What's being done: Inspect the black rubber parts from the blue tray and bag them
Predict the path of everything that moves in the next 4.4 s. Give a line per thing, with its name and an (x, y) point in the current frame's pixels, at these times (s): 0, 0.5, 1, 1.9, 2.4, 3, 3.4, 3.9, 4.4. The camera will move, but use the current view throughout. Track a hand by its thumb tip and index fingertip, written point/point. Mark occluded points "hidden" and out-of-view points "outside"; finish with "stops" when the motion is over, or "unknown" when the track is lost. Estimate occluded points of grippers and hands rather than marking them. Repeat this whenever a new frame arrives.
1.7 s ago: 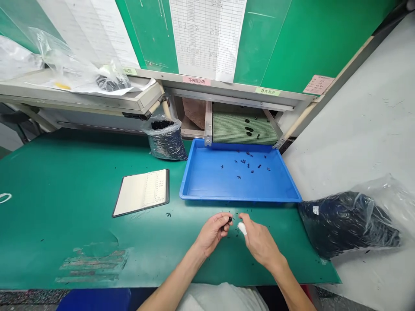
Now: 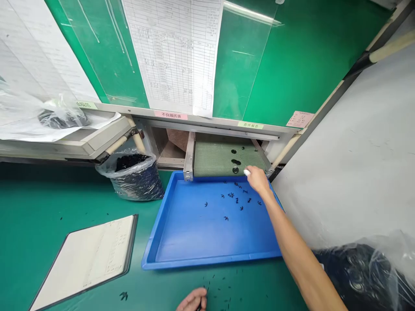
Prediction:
black rubber disc: hidden (242, 146) (238, 174) outside outside outside (216, 302) (209, 309) outside
right hand: (249, 173)/(244, 172) (242, 149)/(243, 148) (237, 213)/(228, 213) outside outside outside outside/(222, 304) (245, 299)/(232, 288) (239, 299)/(228, 293)

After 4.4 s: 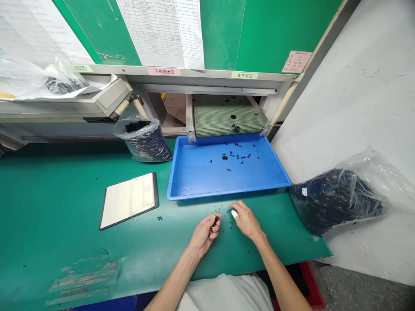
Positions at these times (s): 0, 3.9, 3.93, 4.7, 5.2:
black rubber disc: (215, 221) (210, 224) (209, 227) (216, 214) (220, 206)
left hand: (217, 215)/(220, 217) (204, 220)/(212, 226) (204, 221)/(212, 227) (218, 203)/(221, 208) (219, 199)/(219, 208)
right hand: (239, 214)/(231, 211) (220, 229)/(211, 224) (220, 229)/(211, 224) (221, 210)/(221, 212) (245, 165)/(238, 164)

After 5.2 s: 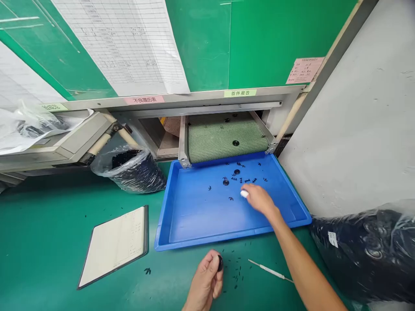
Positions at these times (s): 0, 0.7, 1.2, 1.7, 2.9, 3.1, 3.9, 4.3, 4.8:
black rubber disc: (237, 172) (236, 192) (221, 283) (221, 280) (218, 269) hidden hidden hidden hidden
black rubber disc: (235, 143) (235, 143) (235, 143) (235, 143) (245, 187) (243, 195) (238, 307) outside outside
left hand: (218, 253)/(219, 263) (218, 250)/(223, 253) (218, 280)/(217, 284) (217, 276)/(219, 287) (219, 255)/(225, 256) (227, 259)/(233, 262) (229, 291)/(233, 288) (226, 288)/(232, 286) (221, 281)/(224, 291)
right hand: (250, 194)/(242, 192) (242, 196)/(235, 194) (234, 293)/(220, 290) (220, 286)/(222, 290) (251, 191)/(245, 186) (250, 197)/(243, 196) (234, 277)/(232, 275) (229, 283)/(233, 288) (224, 294)/(224, 289)

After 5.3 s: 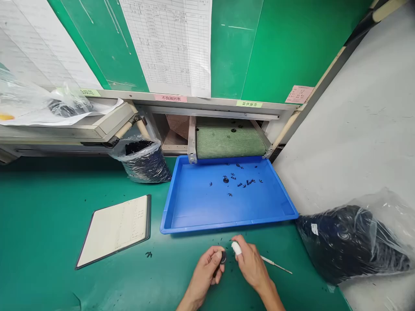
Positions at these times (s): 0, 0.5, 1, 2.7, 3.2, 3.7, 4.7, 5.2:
black rubber disc: (222, 257) (218, 239) hidden hidden hidden hidden hidden hidden
black rubber disc: (226, 180) (225, 180) (226, 187) (217, 257) (215, 253) (214, 249) hidden hidden
black rubber disc: hidden hidden hidden hidden (236, 164) (249, 181) hidden hidden
left hand: (221, 250)/(224, 254) (219, 246)/(218, 249) (216, 238)/(220, 243) (217, 244)/(220, 250) unknown
right hand: (239, 251)/(231, 246) (233, 185)/(227, 181) (231, 192)/(225, 192) (246, 216)/(242, 219) (237, 166)/(236, 164) (254, 186)/(248, 182) unknown

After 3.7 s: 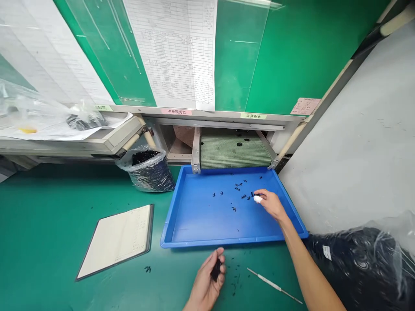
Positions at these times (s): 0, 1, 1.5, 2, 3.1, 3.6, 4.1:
black rubber disc: (216, 269) hidden hidden (196, 299) (181, 253) hidden hidden
black rubber disc: (255, 194) hidden hidden (228, 305) (245, 284) hidden hidden
left hand: (218, 252)/(221, 251) (204, 284)/(206, 278) (208, 282)/(210, 276) (195, 270)/(204, 272) (192, 233)/(192, 230) outside outside

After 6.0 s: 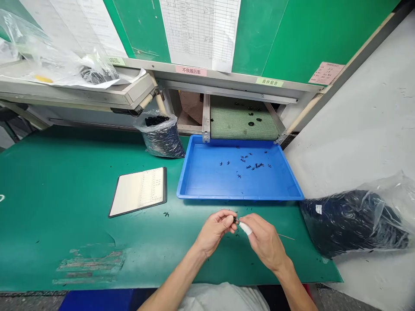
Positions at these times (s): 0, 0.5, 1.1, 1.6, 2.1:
thin metal trimming tool: (279, 234) (268, 255) (266, 232) (264, 217) (264, 217)
black rubber disc: (235, 219) (232, 220) (224, 217) (219, 214) hidden
black rubber disc: (251, 124) (251, 124) (251, 124) (250, 125) (248, 147)
left hand: (233, 217)/(236, 217) (232, 218)/(232, 216) (221, 216)/(221, 215) (219, 212)/(221, 213) unknown
right hand: (250, 227)/(237, 223) (242, 224)/(234, 223) (265, 221)/(253, 214) (259, 131)/(250, 125) (252, 149)/(246, 146)

